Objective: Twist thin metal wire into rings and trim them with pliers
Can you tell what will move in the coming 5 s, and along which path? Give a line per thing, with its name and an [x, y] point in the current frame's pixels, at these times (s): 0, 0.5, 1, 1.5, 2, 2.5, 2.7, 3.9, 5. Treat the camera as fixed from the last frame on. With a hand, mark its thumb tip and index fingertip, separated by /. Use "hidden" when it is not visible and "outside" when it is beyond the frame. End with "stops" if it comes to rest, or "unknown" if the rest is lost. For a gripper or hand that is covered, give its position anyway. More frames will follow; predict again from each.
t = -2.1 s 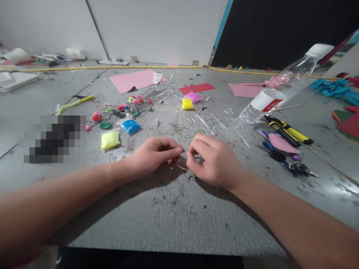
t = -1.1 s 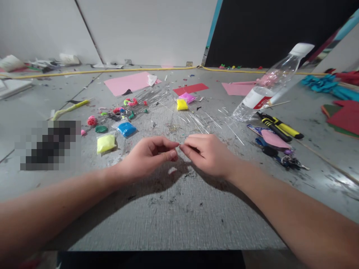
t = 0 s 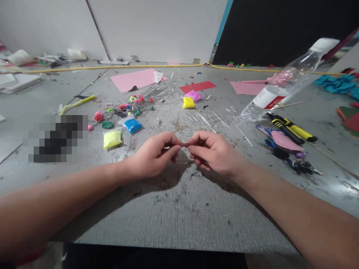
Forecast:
left hand: [181, 149]/[179, 153] [177, 152]/[179, 155] [178, 149]/[181, 150] [178, 145]/[178, 148] [174, 149]/[180, 149] [176, 150]/[178, 151] [178, 147]/[180, 148] [176, 149]/[178, 151] [178, 137]/[184, 139]
right hand: [185, 149]/[189, 148] [186, 153]/[187, 156] [183, 150]/[182, 150] [182, 151]/[182, 151] [184, 153]/[198, 164] [182, 155]/[197, 166] [185, 154]/[199, 165] [191, 154]/[197, 167] [189, 138]/[189, 144]

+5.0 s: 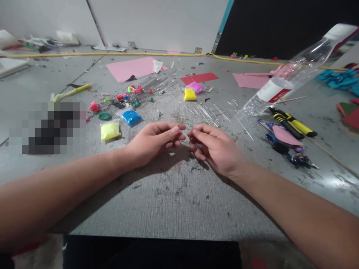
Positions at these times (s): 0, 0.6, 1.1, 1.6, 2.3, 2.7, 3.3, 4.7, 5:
thin metal wire ring: [186, 140] [185, 134] [181, 141] [182, 143] [174, 128] [174, 129] [173, 132] [176, 133] [176, 133]
long thin metal wire: hidden hidden hidden hidden hidden hidden [197, 116] [235, 119] [231, 129]
left hand: [179, 130]/[185, 132] [179, 130]/[173, 142] [180, 130]/[176, 140] [182, 131]/[175, 140] [171, 121]/[166, 134] [173, 122]/[170, 137] [174, 124]/[171, 133] [175, 124]/[176, 137] [174, 125]/[178, 137]
right hand: [191, 131]/[190, 137] [191, 133]/[192, 139] [185, 140]/[186, 143] [182, 150]/[189, 150] [191, 138]/[191, 140] [198, 128]/[198, 130] [188, 116]/[193, 115] [252, 124]/[258, 126] [255, 128]/[260, 133]

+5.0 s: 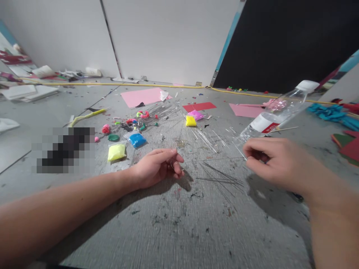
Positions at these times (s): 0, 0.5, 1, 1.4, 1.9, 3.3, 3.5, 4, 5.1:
thin metal wire ring: [179, 158] [181, 160] [183, 165] [183, 165] [186, 174] [190, 177] stops
long thin metal wire: [231, 158] [234, 157] [231, 156] [224, 156] [201, 169] [205, 172] stops
left hand: [178, 151]/[181, 162] [181, 151]/[186, 163] [182, 154]/[187, 165] [181, 154]/[184, 165] [188, 166]/[187, 180] [191, 168]/[187, 182] [190, 168]/[187, 178] [190, 168]/[188, 176] [191, 170]/[189, 173]
right hand: [253, 159]/[258, 164] [256, 158]/[263, 163] [252, 159]/[258, 163] [244, 159]/[249, 164] [209, 172]/[210, 179] [212, 174]/[219, 184] [212, 175]/[219, 184] [212, 175]/[222, 185] [210, 174]/[218, 183]

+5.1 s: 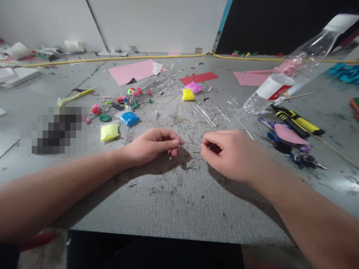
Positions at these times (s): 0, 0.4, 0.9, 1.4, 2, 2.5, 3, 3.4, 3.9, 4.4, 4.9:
long thin metal wire: [196, 144] [193, 143] [190, 146] [190, 144] [189, 146] [188, 146] [186, 150] [187, 148] [188, 144] [189, 149] [189, 148]
left hand: [183, 144]/[181, 147] [182, 142]/[180, 146] [186, 147]/[181, 148] [185, 150]/[184, 148] [184, 150]/[183, 151] [181, 149]/[180, 150] [178, 153]/[180, 153] [178, 150]/[180, 151] [180, 150]/[180, 149] [184, 151]/[184, 150] [185, 153]/[185, 150]
right hand: [204, 147]/[212, 155] [199, 146]/[198, 149] [194, 149]/[191, 156] [195, 147]/[199, 156] [194, 150]/[200, 159] [192, 150]/[192, 157] [194, 153]/[188, 156] [193, 150]/[190, 154] [195, 148]/[193, 147] [193, 151]/[199, 157] [193, 152]/[198, 156]

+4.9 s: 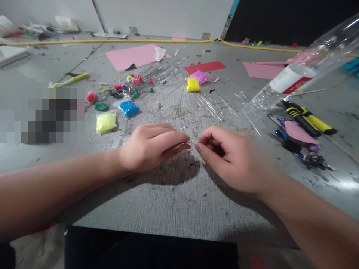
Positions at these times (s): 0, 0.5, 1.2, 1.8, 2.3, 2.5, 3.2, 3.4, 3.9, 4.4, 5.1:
long thin metal wire: [194, 143] [192, 144] [193, 151] [191, 156] [191, 154] [191, 153] [195, 152] [194, 150] [192, 149] [193, 150] [194, 153]
left hand: [188, 149]/[189, 145] [184, 145]/[189, 142] [179, 145]/[187, 146] [182, 151]/[187, 151] [184, 151]/[185, 153] [186, 147]/[187, 155] [192, 155]/[191, 150] [191, 149]/[189, 148] [186, 148]/[185, 149] [180, 150]/[185, 151] [181, 156]/[185, 156]
right hand: [198, 148]/[203, 152] [195, 148]/[190, 145] [190, 156]/[191, 152] [183, 166]/[193, 160] [183, 166]/[193, 163] [186, 163]/[194, 163] [192, 164]/[201, 164] [193, 155]/[201, 164] [193, 154]/[195, 162] [192, 154]/[199, 162] [189, 163]/[199, 165]

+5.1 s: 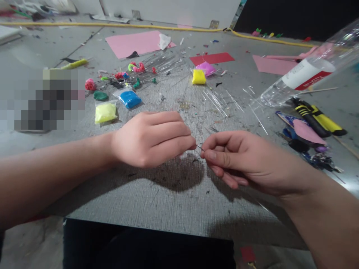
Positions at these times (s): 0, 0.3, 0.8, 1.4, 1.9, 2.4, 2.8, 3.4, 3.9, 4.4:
long thin metal wire: [200, 148] [200, 149] [198, 150] [199, 148] [197, 146] [201, 143] [204, 144] [204, 145] [200, 148] [205, 139]
left hand: [185, 151]/[189, 151] [185, 150]/[187, 148] [192, 146]/[190, 152] [191, 139]/[192, 150] [192, 138]/[194, 146] [197, 143]/[192, 148] [200, 140]/[194, 145] [198, 142]/[198, 147] [194, 142]/[199, 143] [198, 142]/[200, 143]
right hand: [196, 158]/[205, 161] [190, 163]/[203, 161] [189, 160]/[201, 161] [192, 155]/[203, 159] [196, 150]/[202, 155] [204, 151]/[200, 160] [208, 148]/[203, 156] [211, 147]/[205, 158] [210, 150]/[201, 159] [210, 143]/[210, 154]

